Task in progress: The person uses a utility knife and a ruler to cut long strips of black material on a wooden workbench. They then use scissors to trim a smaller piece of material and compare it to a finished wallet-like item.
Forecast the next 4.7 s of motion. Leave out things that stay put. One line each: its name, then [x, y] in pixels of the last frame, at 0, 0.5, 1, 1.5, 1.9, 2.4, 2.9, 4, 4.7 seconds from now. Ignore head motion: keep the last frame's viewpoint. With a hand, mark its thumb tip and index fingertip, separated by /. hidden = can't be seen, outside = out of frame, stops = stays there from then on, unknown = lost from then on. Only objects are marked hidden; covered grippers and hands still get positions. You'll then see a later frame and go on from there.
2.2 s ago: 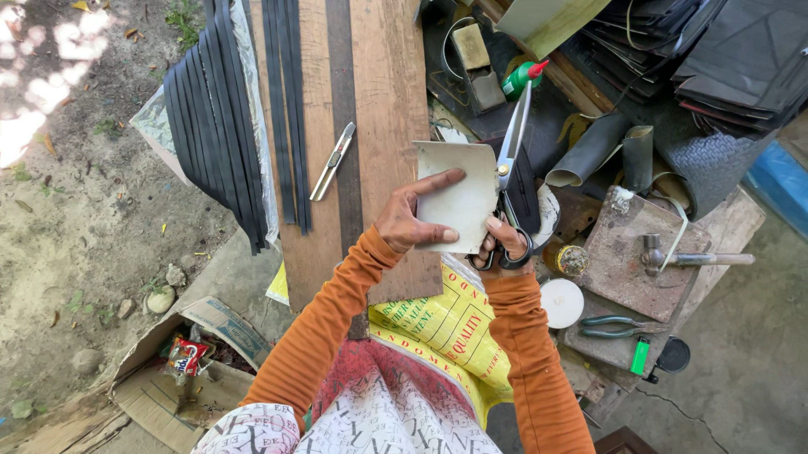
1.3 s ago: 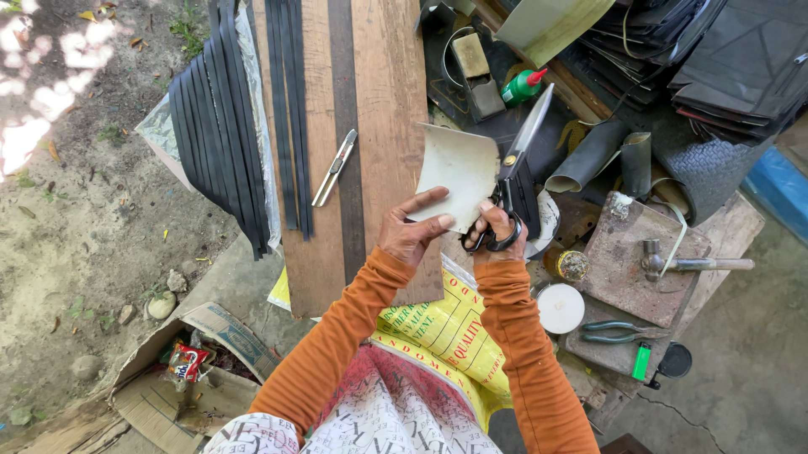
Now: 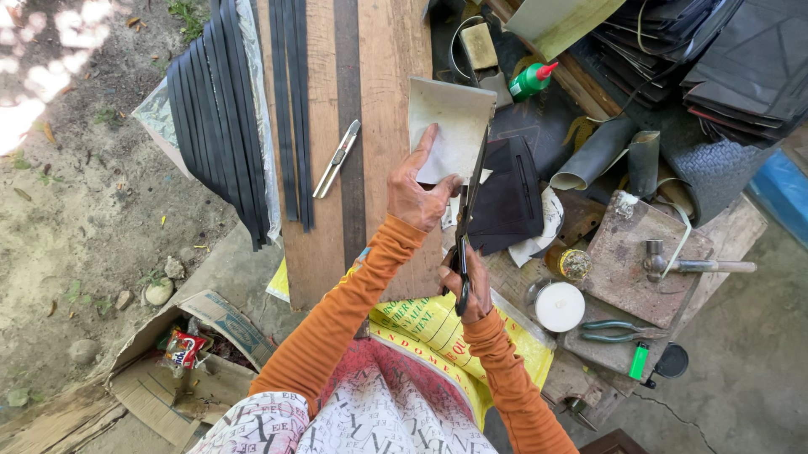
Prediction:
black-handled scissors: [467, 217] [466, 221] [466, 221] [465, 221] [465, 223] [465, 232] [462, 242] [475, 241] [472, 252]
small gray rectangular piece with white backing: [449, 129] [449, 130] [449, 131] [448, 132] [448, 133] [450, 138] [438, 137] [454, 158] [455, 170]
left hand: [458, 181]/[431, 125] [456, 181]/[433, 125] [457, 180]/[431, 126] [456, 180]/[431, 126] [455, 181]/[431, 127] [452, 174]/[436, 140] [453, 176]/[439, 101] [460, 192]/[447, 116] [454, 194]/[454, 122]
right hand: [446, 273]/[448, 264] [443, 272]/[447, 264] [444, 271]/[447, 264] [445, 272]/[447, 266] [449, 273]/[450, 268] [451, 281]/[453, 282] [447, 289]/[450, 287] [458, 286]/[458, 287] [453, 287]/[455, 280]

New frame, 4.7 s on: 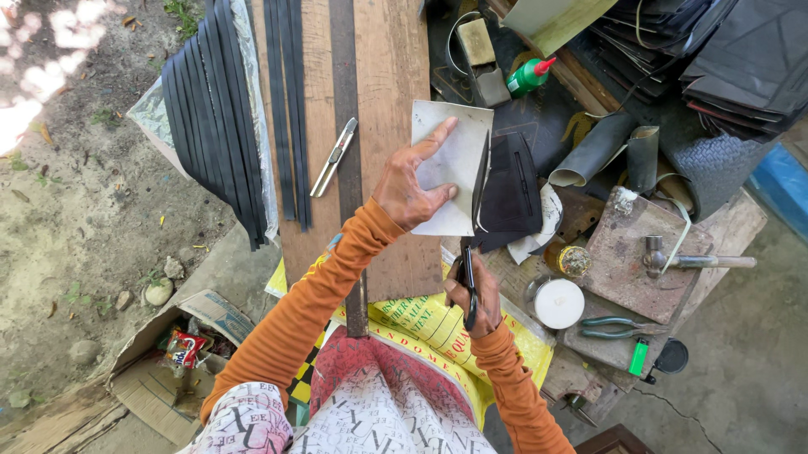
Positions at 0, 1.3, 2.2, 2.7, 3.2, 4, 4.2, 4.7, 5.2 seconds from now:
black-handled scissors: [470, 248] [473, 264] [473, 265] [473, 250] [474, 276] [512, 307] [508, 308] [497, 318] [497, 318]
small gray rectangular piece with white backing: [451, 166] [453, 198] [448, 204] [443, 203] [453, 15] outside stops
larger curled gray sheet with white backing: [591, 149] [591, 149] [591, 149] [591, 149] [591, 149] [591, 149] [591, 149] [585, 126] [536, 163]
left hand: [451, 191]/[449, 119] [459, 209]/[460, 149] [457, 215]/[453, 152] [445, 215]/[444, 161] [446, 24]/[442, 2] [533, 223]/[545, 214] [559, 220]/[557, 220] [556, 142]/[563, 123] [515, 195]/[509, 171]
right hand: [451, 284]/[454, 277] [454, 276]/[453, 275] [459, 278]/[457, 274] [457, 263]/[458, 264] [456, 303]/[469, 317] [488, 332]/[507, 347] [485, 339]/[507, 342] [507, 335]/[517, 322] [542, 206]/[563, 187]

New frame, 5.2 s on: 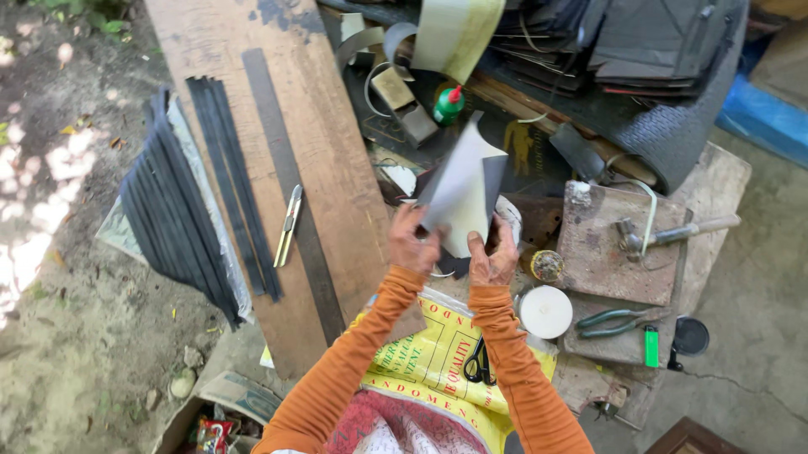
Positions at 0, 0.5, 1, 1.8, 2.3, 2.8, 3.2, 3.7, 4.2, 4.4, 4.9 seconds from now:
small gray rectangular piece with white backing: [399, 40] [399, 40] [399, 40] [399, 40] [381, 227] [373, 228] [357, 221] [310, 209] [345, 224] stops
larger curled gray sheet with white backing: [462, 189] [375, 185] [366, 206] [364, 231] [344, 259] [352, 260] [337, 260] [346, 259] [348, 260] [346, 260] [342, 264]
left hand: [442, 226]/[430, 205] [323, 229]/[320, 215] [326, 243]/[325, 226] [325, 240]/[335, 213] [331, 231]/[332, 210] [337, 235]/[336, 228] [326, 222]/[313, 215] [273, 217]/[276, 198] [315, 227]/[307, 238] stops
right hand: [469, 231]/[488, 208] [425, 210]/[417, 202] [407, 207]/[417, 188] [382, 95]/[378, 58] [388, 210]/[372, 191] [386, 210]/[371, 190] [366, 225]/[367, 188] [355, 240]/[361, 197] [370, 245]/[376, 233] [368, 246]/[369, 227] [372, 252]/[360, 217]

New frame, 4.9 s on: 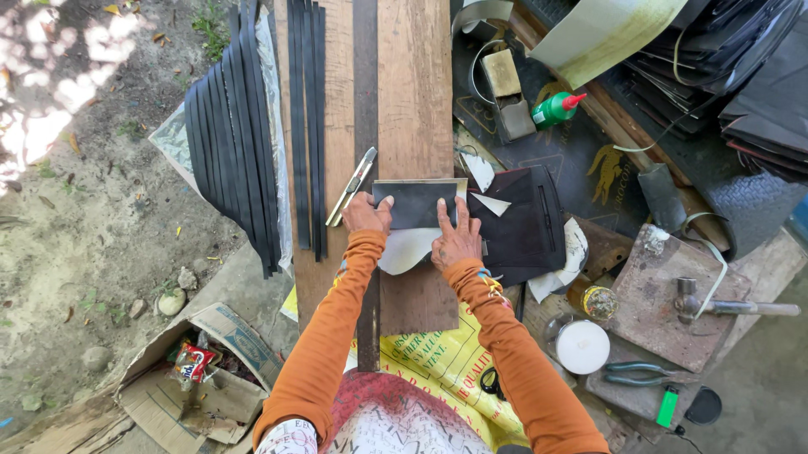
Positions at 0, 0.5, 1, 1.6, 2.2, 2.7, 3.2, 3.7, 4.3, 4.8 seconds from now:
small gray rectangular piece with white backing: [415, 204] [420, 205] [416, 195] [427, 166] [496, 227] [476, 220] [471, 219] [469, 220] [466, 219] [462, 220]
larger curled gray sheet with white backing: [408, 246] [427, 229] [434, 208] [424, 201] [388, 211] stops
dark wallet-like panel with zipper slot: [519, 224] [519, 224] [526, 219] [532, 232] [585, 238] [574, 239] [568, 236] stops
left hand: [391, 198]/[376, 207] [405, 207]/[393, 199] [403, 209]/[393, 196] [412, 177]/[403, 169] [499, 226]/[485, 172] [480, 210]/[465, 156] [472, 208]/[463, 156] [468, 208]/[466, 164] [463, 207]/[458, 148] [459, 207]/[458, 150]
right hand: [441, 242]/[439, 203] [470, 215]/[473, 197] [532, 225]/[557, 198] [544, 239]/[568, 220] [604, 240]/[625, 216] [593, 235]/[610, 213] [588, 233]/[607, 209] [585, 231]/[603, 208] [585, 233]/[603, 210] [568, 251]/[606, 208]

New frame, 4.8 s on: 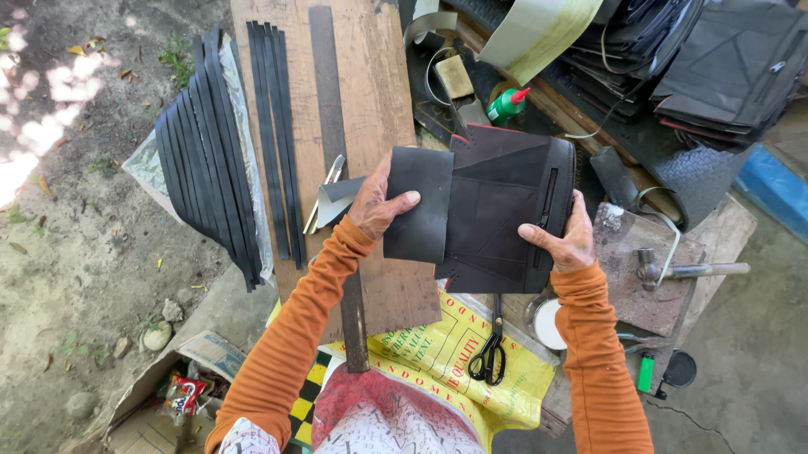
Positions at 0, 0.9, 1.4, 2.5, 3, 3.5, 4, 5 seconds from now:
small gray rectangular piece with white backing: [419, 204] [424, 233] [476, 227] [475, 228] [475, 228] [467, 220] [469, 223] [418, 190]
dark wallet-like panel with zipper slot: [508, 211] [552, 227] [571, 229] [575, 231] [576, 229] [572, 218] [574, 220] [567, 222]
left hand: [418, 196]/[413, 147] [428, 256]/[428, 209] [473, 254]/[484, 213] [467, 255]/[480, 201] [466, 256]/[479, 200] [463, 254]/[472, 193] [463, 257]/[475, 195] [424, 219]/[419, 166]
right hand: [522, 229]/[551, 188] [578, 258]/[629, 215] [595, 268]/[635, 221] [602, 268]/[644, 220] [602, 271]/[643, 220] [599, 258]/[646, 208] [599, 262]/[643, 209] [588, 262]/[629, 222]

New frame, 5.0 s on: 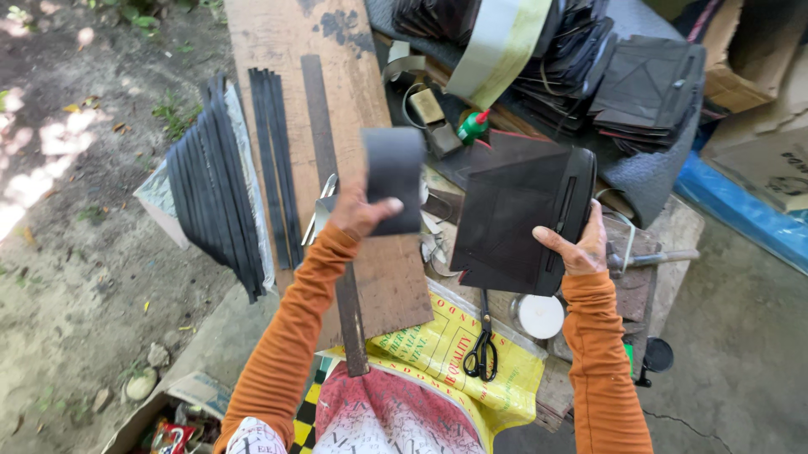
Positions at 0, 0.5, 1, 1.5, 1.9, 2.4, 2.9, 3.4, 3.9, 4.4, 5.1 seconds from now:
small gray rectangular piece with white backing: [393, 180] [280, 223] [311, 249] [337, 229] [349, 220] [359, 221] [358, 246] [372, 224] [362, 222] [352, 223] [352, 224]
larger curled gray sheet with white backing: [326, 212] [326, 212] [352, 202] [358, 224] [359, 224] [371, 226] [381, 218] [391, 218] [379, 222] [364, 230] [359, 232]
dark wallet-like panel with zipper slot: [524, 214] [450, 235] stops
left hand: [400, 204]/[392, 161] [286, 224]/[269, 195] [304, 245]/[313, 234] [337, 225]/[337, 211] [340, 226]/[335, 206] [343, 223]/[344, 201] [348, 245]/[347, 224] [363, 223]/[355, 218] [344, 236]/[329, 227] [335, 238]/[329, 246] [329, 238]/[328, 245]
right hand: [541, 235]/[570, 202] [473, 226]/[497, 202] [385, 244]/[375, 196] [403, 270]/[382, 255] [394, 289]/[385, 266] [372, 298]/[364, 263] [406, 271]/[399, 258] [397, 274]/[394, 228] [394, 274]/[368, 218] [388, 277]/[363, 218] [383, 277]/[363, 216]

